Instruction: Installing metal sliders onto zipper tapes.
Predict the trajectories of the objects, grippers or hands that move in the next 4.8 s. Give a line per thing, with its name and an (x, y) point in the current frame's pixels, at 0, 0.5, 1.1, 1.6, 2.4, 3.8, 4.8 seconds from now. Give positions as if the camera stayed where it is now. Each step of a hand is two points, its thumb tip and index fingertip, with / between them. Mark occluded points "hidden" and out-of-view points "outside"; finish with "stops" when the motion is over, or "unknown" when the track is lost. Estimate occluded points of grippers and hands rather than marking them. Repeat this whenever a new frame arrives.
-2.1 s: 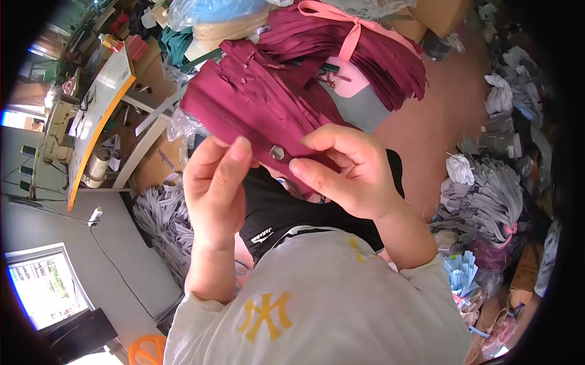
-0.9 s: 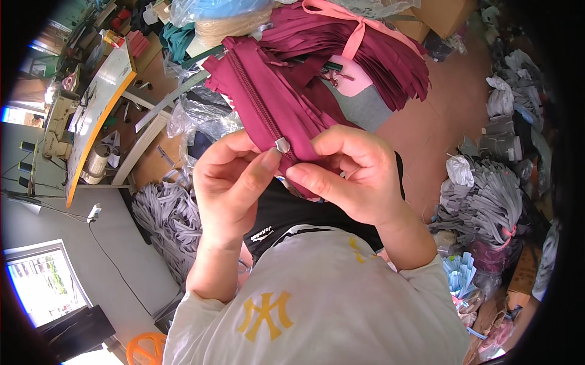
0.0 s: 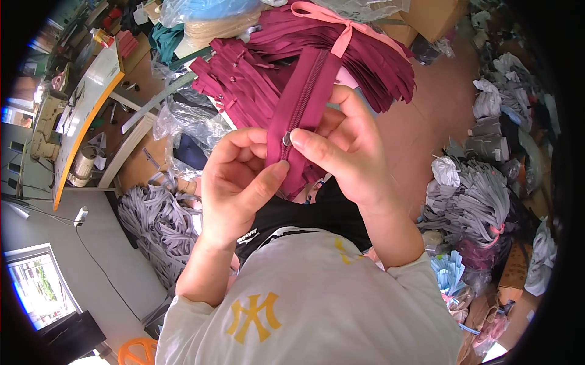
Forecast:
maroon zipper tape: (298, 114) (301, 131) (297, 142) (280, 140) (270, 146) (290, 163) (277, 145)
metal slider with maroon pull: (288, 139) (313, 113) (318, 106) (301, 121) (295, 136) (305, 120) (298, 135)
left hand: (281, 171)/(271, 133) (280, 170)/(274, 138) (275, 165)/(279, 155) (285, 144)/(285, 137) (275, 145)/(282, 140) (252, 152)/(275, 147) (283, 159)/(284, 148)
right hand: (300, 137)/(310, 96) (317, 113)/(327, 82) (321, 110)/(336, 80) (311, 128)/(321, 97) (311, 148)/(307, 107) (323, 118)/(322, 94) (311, 143)/(313, 122)

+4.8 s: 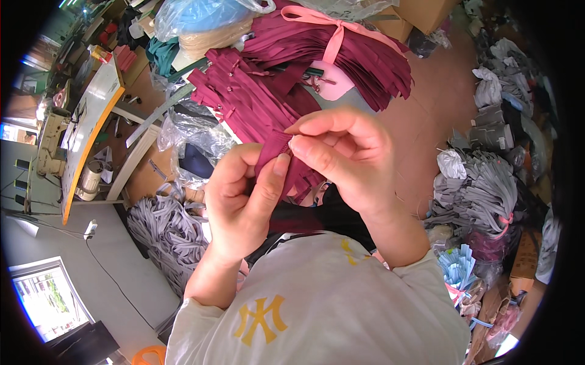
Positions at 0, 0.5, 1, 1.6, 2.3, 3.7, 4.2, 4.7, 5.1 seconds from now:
maroon zipper tape: (272, 153) (272, 153) (275, 171) (269, 166) (270, 158) (258, 165) (259, 171) (266, 161) (270, 154)
metal slider with maroon pull: (292, 142) (294, 142) (290, 169) (290, 161) (300, 143) (286, 149) stops
left hand: (279, 166)/(280, 156) (277, 162)/(280, 157) (277, 175)/(275, 155) (272, 182)/(276, 161) (275, 170)/(278, 156) (272, 171)/(267, 162) (275, 169)/(271, 160) (272, 166)/(270, 159) (273, 163)/(267, 156)
right hand: (304, 149)/(306, 128) (309, 149)/(314, 122) (301, 175)/(320, 142) (301, 176)/(313, 121) (309, 160)/(316, 137) (303, 158)/(293, 146) (304, 156)/(297, 145) stops

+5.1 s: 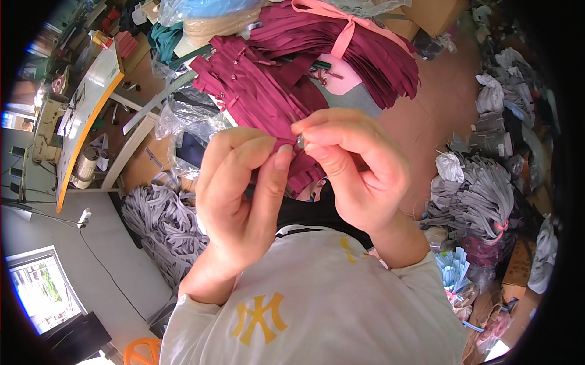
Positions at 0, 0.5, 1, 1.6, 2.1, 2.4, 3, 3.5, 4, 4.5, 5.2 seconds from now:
maroon zipper tape: (279, 146) (267, 162) (267, 162) (260, 161) (261, 154) (262, 155) (260, 161) (257, 158) (258, 158) (258, 156) (266, 143)
metal slider with maroon pull: (301, 141) (295, 140) (302, 133) (299, 130) (296, 127) (299, 126) (297, 125) (291, 127) (293, 125) (295, 123) (298, 131)
left hand: (281, 155)/(276, 148) (285, 161)/(282, 148) (288, 163)/(285, 151) (286, 158)/(280, 149) (277, 151)/(279, 142) (286, 156)/(283, 138) (289, 154)/(277, 143) (287, 150)/(275, 137) (287, 150)/(276, 135) (287, 147)/(276, 130) (276, 150)/(275, 141)
right hand: (315, 146)/(312, 134) (312, 149)/(310, 136) (318, 141)/(312, 118) (316, 136)/(310, 115) (309, 130)/(298, 108) (312, 130)/(303, 110) (315, 127)/(301, 107) (309, 130)/(297, 116) (305, 131)/(299, 117) (307, 134)/(304, 116) (311, 133)/(305, 123)

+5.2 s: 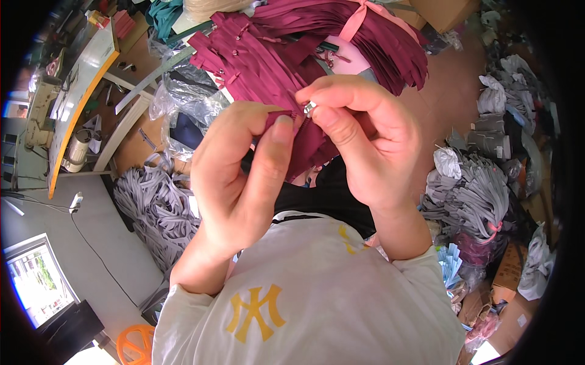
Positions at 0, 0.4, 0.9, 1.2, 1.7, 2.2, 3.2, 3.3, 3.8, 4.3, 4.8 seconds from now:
maroon zipper tape: (272, 120) (269, 124) (269, 131) (269, 123) (276, 121) (288, 140) (279, 130) (281, 133) (287, 143) (283, 166) (273, 175)
metal slider with maroon pull: (310, 109) (304, 113) (300, 116) (297, 116) (296, 117) (302, 129) (302, 130) (302, 130) (295, 130) (301, 158) (289, 170)
left hand: (284, 128)/(283, 118) (280, 133)/(281, 131) (286, 135)/(279, 129) (278, 133)/(268, 127) (281, 130)/(275, 126) (283, 143)/(280, 133) (281, 141)/(276, 129) (284, 143)/(276, 131) (277, 146)/(277, 134) (277, 162)/(271, 158) (274, 168)/(265, 163)
right hand: (324, 112)/(318, 100) (321, 114)/(312, 102) (316, 116)/(309, 107) (313, 116)/(306, 107) (314, 116)/(308, 106) (319, 127)/(316, 119) (317, 128)/(313, 121) (317, 128)/(313, 121) (313, 130)/(310, 121) (316, 160)/(334, 144) (309, 185)/(324, 183)

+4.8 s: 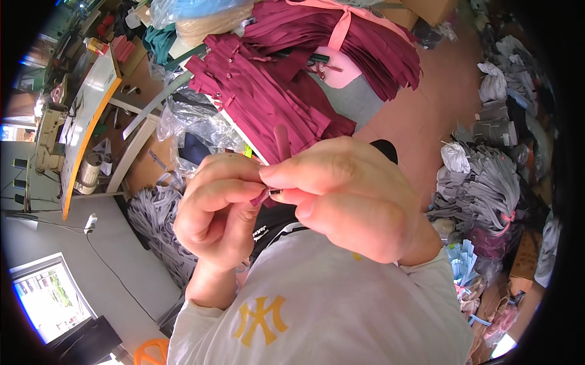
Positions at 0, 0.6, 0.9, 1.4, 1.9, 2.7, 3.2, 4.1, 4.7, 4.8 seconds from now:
maroon zipper tape: (261, 196) (265, 183) (271, 174) (271, 169) (285, 170) (290, 169) (284, 161) (283, 172) (278, 151) (263, 145)
metal slider with maroon pull: (274, 192) (278, 187) (276, 192) (282, 186) (292, 198) (286, 193) (281, 167) (276, 156) (272, 146) (271, 144)
left hand: (265, 188)/(255, 186) (266, 194)/(258, 190) (274, 196)/(258, 189) (269, 191)/(258, 184) (286, 207)/(272, 193) (284, 208)/(277, 203) (270, 185)/(264, 169) (264, 166)/(263, 164) (245, 137)/(251, 143) (222, 123)/(230, 125)
right hand: (296, 203)/(305, 202) (301, 212)/(313, 199) (283, 189)/(304, 154) (295, 199)/(299, 173) (302, 202)/(307, 183) (304, 200)/(304, 190) (304, 175)/(294, 159) (299, 153)/(292, 135) (275, 158)/(276, 122) (278, 170)/(278, 152)

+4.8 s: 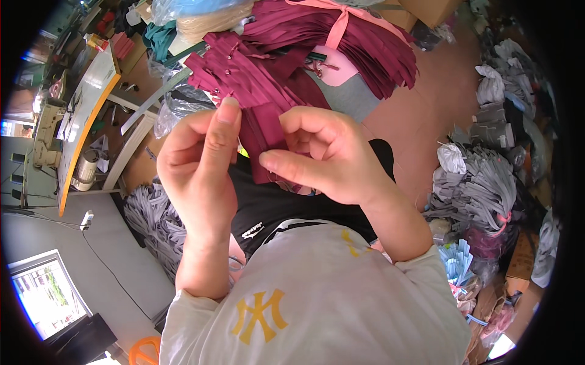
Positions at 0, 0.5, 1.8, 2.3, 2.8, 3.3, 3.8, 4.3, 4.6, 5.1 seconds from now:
maroon zipper tape: (261, 135) (256, 124) (252, 121) (243, 111) (220, 169) (195, 107) (247, 101) (255, 110) stops
metal slider with maroon pull: (269, 135) (267, 128) (283, 161) (262, 119) (235, 169) (194, 103) (235, 71) stops
left hand: (222, 112)/(230, 115) (227, 70)/(235, 71) (198, 57)/(208, 45) (124, 85)/(142, 78) (101, 169)/(133, 183) (105, 93)/(122, 103) (196, 61)/(193, 54) (225, 62)/(221, 53) (223, 96)/(219, 86) (208, 169)/(223, 175)
right hand: (276, 160)/(276, 142) (279, 146)/(286, 151) (282, 146)/(285, 158) (303, 145)/(310, 137) (319, 171)/(324, 178) (303, 149)/(284, 135) (290, 131)/(285, 115) (296, 150)/(292, 130) (313, 140)/(311, 122) (322, 16)/(320, 7)

